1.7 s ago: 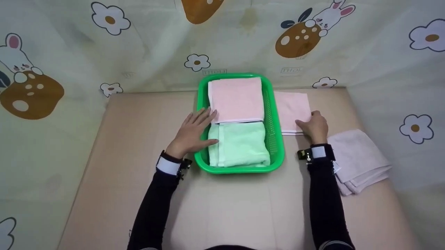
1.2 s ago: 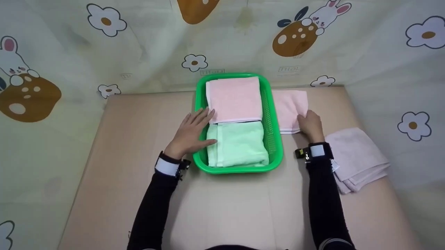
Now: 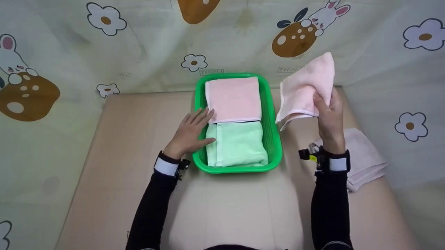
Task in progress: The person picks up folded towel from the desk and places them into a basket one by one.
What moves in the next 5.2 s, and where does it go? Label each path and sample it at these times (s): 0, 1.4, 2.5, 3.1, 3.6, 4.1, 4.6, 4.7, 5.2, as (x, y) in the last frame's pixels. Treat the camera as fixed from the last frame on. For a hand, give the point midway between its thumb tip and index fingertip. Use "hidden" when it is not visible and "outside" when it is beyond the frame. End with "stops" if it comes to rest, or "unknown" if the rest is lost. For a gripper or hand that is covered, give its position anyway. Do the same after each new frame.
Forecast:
pink folded towel: (306, 92) (235, 122) (238, 124) (237, 124) (240, 134) (241, 142) (242, 140) (243, 136) (240, 144)
right hand: (313, 89) (249, 119) (255, 112) (255, 108) (254, 124) (254, 141) (255, 135) (258, 131) (260, 142)

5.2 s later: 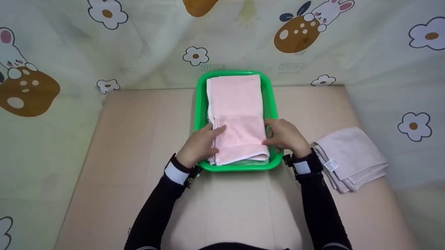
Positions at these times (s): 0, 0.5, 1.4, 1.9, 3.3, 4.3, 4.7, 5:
pale gray folded towel: (350, 158) (350, 158) (350, 158) (350, 158) (307, 143) (307, 125) (320, 106) (303, 108)
right hand: (259, 138) (256, 134) (259, 130) (335, 118) (314, 130) (314, 108) (334, 92) (320, 91)

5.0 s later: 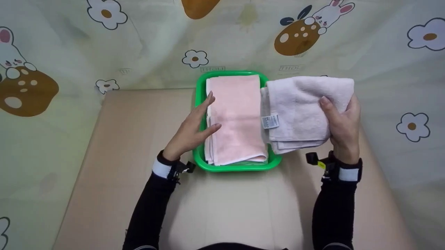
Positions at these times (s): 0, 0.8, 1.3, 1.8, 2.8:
pale gray folded towel: (306, 113) (242, 127) (241, 128) (242, 136) (238, 135)
left hand: (215, 111) (226, 126) (218, 116) (224, 130) (219, 134)
right hand: (322, 94) (261, 106) (260, 114) (256, 126) (254, 130)

